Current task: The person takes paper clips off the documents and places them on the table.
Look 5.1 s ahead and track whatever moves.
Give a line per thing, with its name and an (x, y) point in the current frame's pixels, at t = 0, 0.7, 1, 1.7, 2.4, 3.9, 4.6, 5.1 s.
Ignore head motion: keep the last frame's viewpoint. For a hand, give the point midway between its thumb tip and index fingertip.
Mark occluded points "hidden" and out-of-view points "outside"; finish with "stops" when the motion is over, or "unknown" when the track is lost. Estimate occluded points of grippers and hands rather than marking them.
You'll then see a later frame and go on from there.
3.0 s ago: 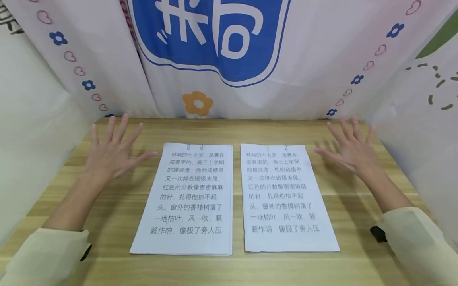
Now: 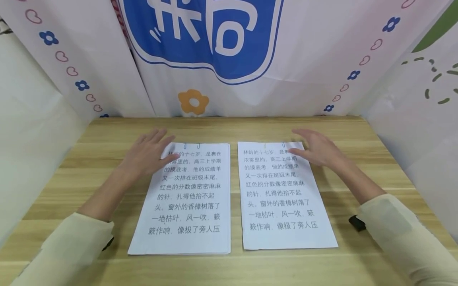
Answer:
right hand: (285, 140) (268, 141) (253, 145) (236, 150) (222, 145) (215, 145) stops

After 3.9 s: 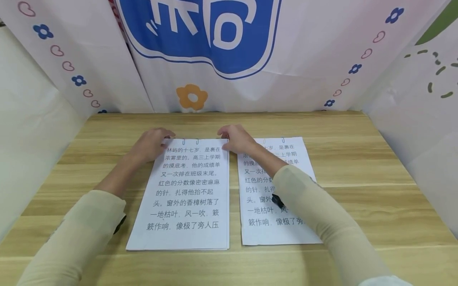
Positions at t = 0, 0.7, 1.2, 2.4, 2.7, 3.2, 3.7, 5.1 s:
left hand: (163, 140) (162, 140) (160, 140) (168, 139) stops

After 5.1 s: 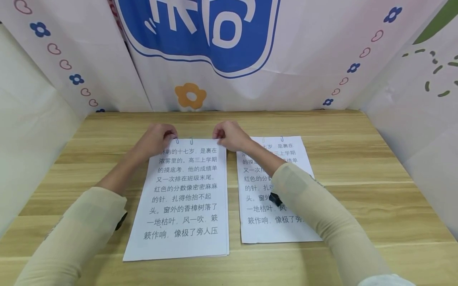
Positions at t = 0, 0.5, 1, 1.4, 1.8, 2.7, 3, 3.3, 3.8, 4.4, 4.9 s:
blue paper clip: (177, 141) (178, 141) (178, 142) (177, 138) (177, 140) (177, 139) (177, 140) (176, 138) (175, 134) stops

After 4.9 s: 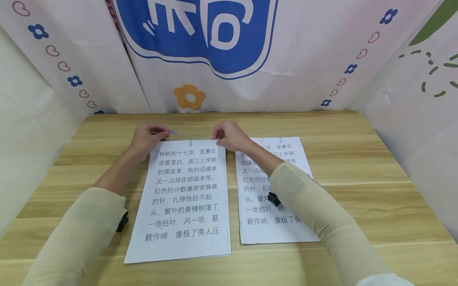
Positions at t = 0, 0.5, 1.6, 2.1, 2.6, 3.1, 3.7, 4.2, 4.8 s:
left hand: (163, 133) (163, 134) (164, 134) (164, 134) (163, 134) (163, 131) (171, 130) (178, 137) (183, 139)

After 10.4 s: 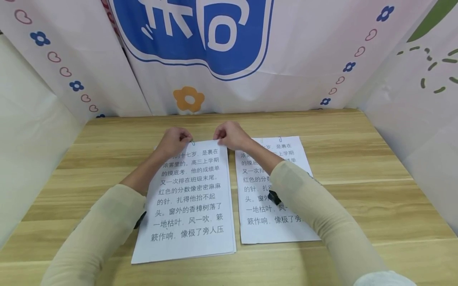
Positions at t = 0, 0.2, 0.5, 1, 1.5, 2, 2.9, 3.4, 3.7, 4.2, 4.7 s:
green paper clip: (193, 143) (193, 144) (193, 141) (192, 136) (195, 136) stops

